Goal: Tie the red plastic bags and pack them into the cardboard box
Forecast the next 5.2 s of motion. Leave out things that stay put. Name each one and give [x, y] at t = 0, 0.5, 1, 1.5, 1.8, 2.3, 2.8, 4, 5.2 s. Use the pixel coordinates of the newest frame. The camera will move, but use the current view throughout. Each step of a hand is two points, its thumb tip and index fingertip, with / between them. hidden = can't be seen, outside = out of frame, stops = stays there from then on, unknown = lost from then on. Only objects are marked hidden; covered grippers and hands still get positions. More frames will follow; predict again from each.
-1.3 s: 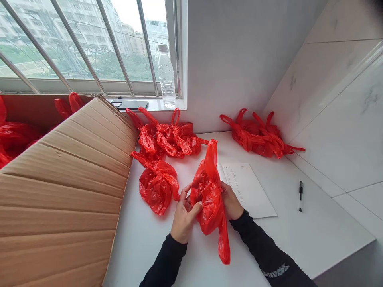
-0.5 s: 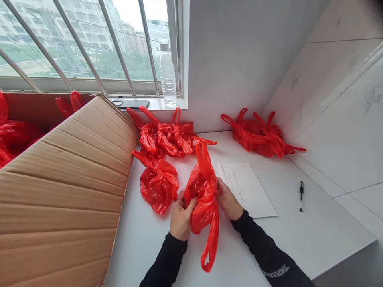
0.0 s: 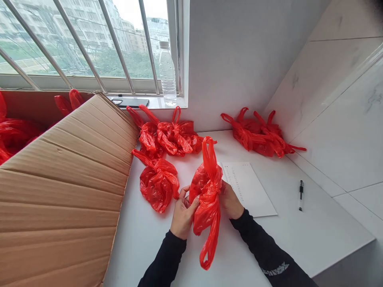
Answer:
left hand: [203, 197]/[197, 188] [203, 199]/[200, 193] [199, 195]/[198, 196] [202, 199]/[199, 197] [203, 200]/[200, 196] [202, 201]/[199, 198] [203, 200]/[200, 196] [202, 199]/[200, 198] [199, 197]/[198, 202]
right hand: [207, 195]/[207, 185] [211, 191]/[211, 181] [210, 192]/[208, 183] [210, 192]/[207, 183] [210, 192]/[207, 183] [207, 196]/[205, 184] [206, 198]/[205, 189] [208, 196]/[206, 190] [204, 203]/[206, 200]

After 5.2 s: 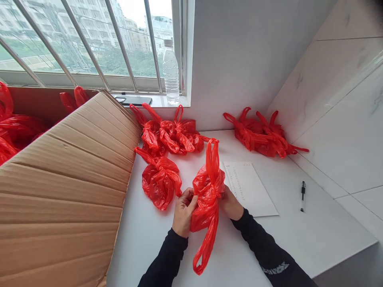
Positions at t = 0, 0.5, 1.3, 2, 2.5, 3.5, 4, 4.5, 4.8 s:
knotted red plastic bag: [207, 196] [209, 194] [219, 191] [220, 186] [216, 186] stops
left hand: [200, 194]/[200, 199] [204, 196]/[204, 198] [209, 197]/[213, 193] [207, 202]/[203, 184] [204, 196]/[204, 190] [207, 197]/[208, 188] [205, 196]/[204, 186] [203, 194]/[205, 189] [204, 195]/[199, 185]
right hand: [206, 200]/[207, 197] [206, 199]/[209, 194] [217, 186]/[220, 185] [219, 183]/[219, 177] [215, 186]/[215, 182] [215, 187]/[215, 185] [215, 187]/[215, 185] [214, 186]/[214, 184] [214, 186]/[213, 183]

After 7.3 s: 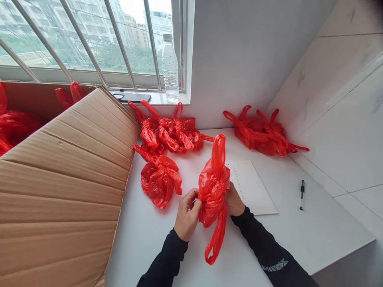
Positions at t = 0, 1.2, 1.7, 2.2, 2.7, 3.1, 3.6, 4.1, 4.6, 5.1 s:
knotted red plastic bag: [214, 190] [209, 195] [199, 188] [193, 183] [192, 180] [194, 180] stops
left hand: [203, 198]/[209, 195] [203, 194]/[207, 189] [196, 190]/[199, 187] [191, 188]/[191, 181] [187, 185]/[187, 179] [193, 188]/[192, 181] [199, 191]/[193, 182] [203, 194]/[194, 180] [203, 195]/[197, 185] [202, 195]/[197, 187]
right hand: [211, 192]/[212, 191] [210, 192]/[208, 184] [219, 178]/[209, 171] [207, 198]/[202, 183] [208, 190]/[206, 182] [210, 188]/[212, 178] [218, 180]/[218, 185] [217, 182]/[213, 182] [213, 190]/[215, 189] [216, 186]/[214, 184]

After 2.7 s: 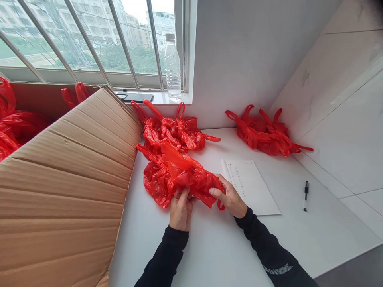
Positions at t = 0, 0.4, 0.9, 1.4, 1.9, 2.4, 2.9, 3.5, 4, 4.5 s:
knotted red plastic bag: [194, 179] [196, 179] [196, 180] [195, 180] [196, 180] [197, 182] [199, 183] [200, 179] [202, 179] [198, 181]
left hand: [189, 185]/[189, 178] [195, 187]/[193, 180] [200, 190]/[195, 181] [204, 194]/[196, 179] [205, 194]/[198, 184] [204, 195]/[199, 186] [208, 199]/[204, 184] [204, 190]/[199, 179] [207, 193]/[196, 176] [197, 190]/[194, 183]
right hand: [210, 189]/[208, 182] [212, 187]/[213, 177] [220, 180]/[220, 185] [219, 181]/[214, 181] [215, 190]/[217, 189] [218, 186]/[216, 184] [218, 188]/[213, 183] [213, 192]/[213, 186] [213, 185]/[213, 185] [208, 196]/[212, 192]

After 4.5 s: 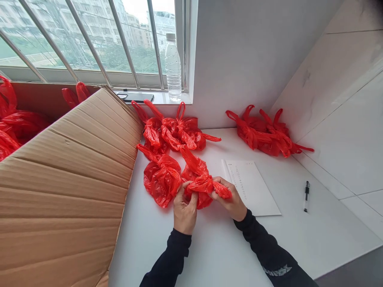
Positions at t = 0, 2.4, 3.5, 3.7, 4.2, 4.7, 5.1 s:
knotted red plastic bag: [198, 182] [197, 182] [178, 170] [173, 164] [177, 167] stops
knotted red plastic bag: [251, 134] [251, 134] [251, 134] [251, 134] [245, 128] [238, 136] [204, 195]
left hand: [197, 190]/[194, 184] [195, 189]/[185, 177] [179, 191]/[159, 175] [187, 196]/[174, 179] [195, 194]/[192, 176] [196, 189]/[199, 181] [201, 193]/[202, 184]
right hand: [208, 196]/[212, 192] outside [180, 166]/[185, 154] [179, 166]/[179, 155] [239, 140]/[238, 134] [251, 134]/[250, 125] [225, 166]/[223, 161]

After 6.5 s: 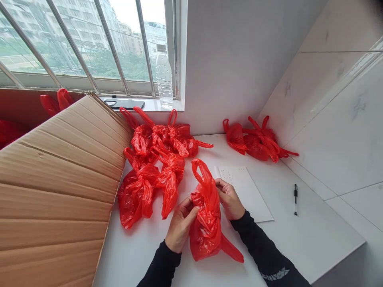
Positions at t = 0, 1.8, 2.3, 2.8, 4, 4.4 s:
knotted red plastic bag: [205, 219] [196, 208] [196, 207] [194, 208] [194, 195] [195, 192]
left hand: [203, 206]/[204, 197] [194, 204]/[189, 188] [193, 203]/[188, 189] [190, 202]/[185, 189] [179, 199]/[183, 188] [185, 202]/[186, 184]
right hand: [212, 187]/[211, 188] [206, 197]/[198, 196] [206, 198]/[200, 195] [202, 219]/[197, 202] [207, 201]/[205, 191] [208, 195]/[205, 188]

